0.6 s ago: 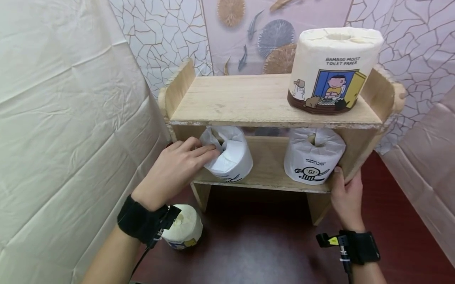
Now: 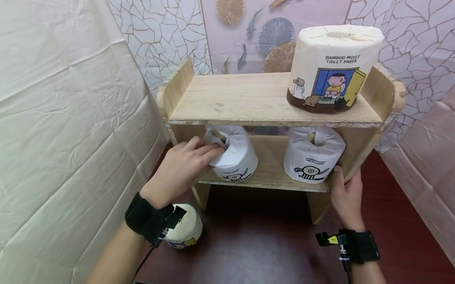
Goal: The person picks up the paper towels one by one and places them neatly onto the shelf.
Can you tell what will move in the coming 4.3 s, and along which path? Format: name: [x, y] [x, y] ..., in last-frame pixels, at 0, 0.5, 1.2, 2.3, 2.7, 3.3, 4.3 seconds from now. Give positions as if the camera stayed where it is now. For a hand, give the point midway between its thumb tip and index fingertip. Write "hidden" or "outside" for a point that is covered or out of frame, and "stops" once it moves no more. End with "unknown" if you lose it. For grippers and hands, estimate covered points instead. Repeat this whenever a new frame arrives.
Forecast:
left hand: [221, 157] [225, 155] [230, 149] [229, 145] [222, 140] [220, 139] [226, 147]

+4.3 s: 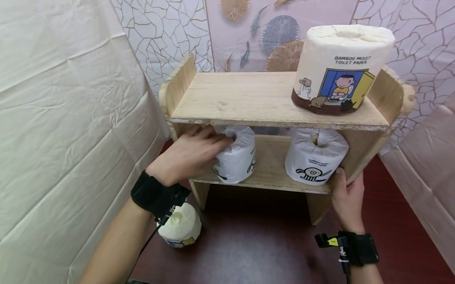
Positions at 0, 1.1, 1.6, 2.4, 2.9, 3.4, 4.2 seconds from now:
left hand: [228, 147] [234, 148] [233, 146] [238, 144] [214, 141] [221, 140] [224, 145]

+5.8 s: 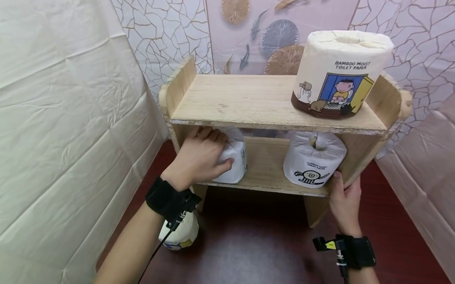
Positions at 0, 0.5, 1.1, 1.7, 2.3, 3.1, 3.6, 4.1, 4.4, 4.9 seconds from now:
left hand: [231, 150] [232, 149] [240, 149] [227, 150] [221, 151] [221, 150] [225, 149] [230, 147] [232, 146] [231, 151]

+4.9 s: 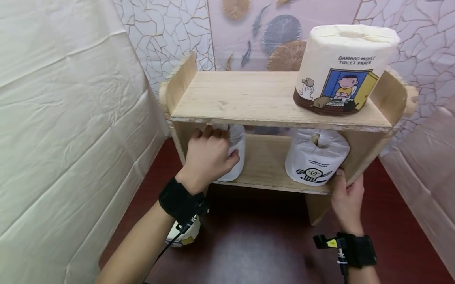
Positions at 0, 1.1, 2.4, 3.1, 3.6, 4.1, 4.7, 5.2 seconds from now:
left hand: [232, 149] [229, 147] [221, 148] [225, 153] [228, 151] [230, 148] stops

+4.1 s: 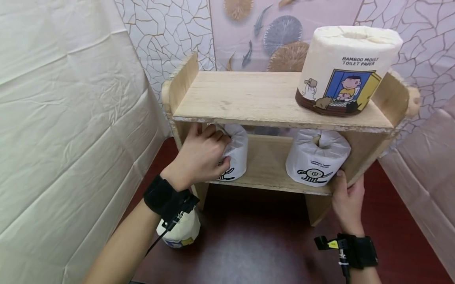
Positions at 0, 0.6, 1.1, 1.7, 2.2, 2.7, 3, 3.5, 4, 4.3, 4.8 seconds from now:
white wrapped toilet paper roll with bee drawing: [226, 153] [225, 152] [226, 152] [230, 152] [233, 152] stops
left hand: [232, 148] [231, 146] [233, 147] [236, 146] [240, 147] [245, 147] [247, 146] [245, 150] [240, 156] [240, 158] [236, 166]

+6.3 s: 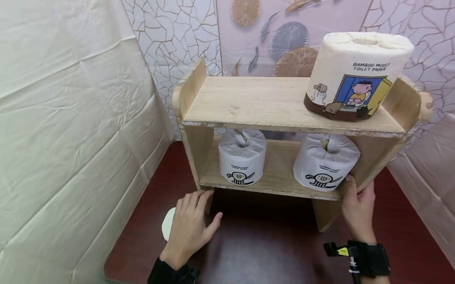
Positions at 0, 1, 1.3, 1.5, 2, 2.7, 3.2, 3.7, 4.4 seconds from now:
cream wrapped toilet paper roll with colorful cartoon: [183, 228] [184, 227] [184, 227] [183, 227] [184, 227] [187, 229] [191, 227] [197, 226] [203, 218]
left hand: [221, 201] [201, 220] [201, 222] [201, 223] [198, 222] [200, 224] [204, 220] [208, 219] [215, 211]

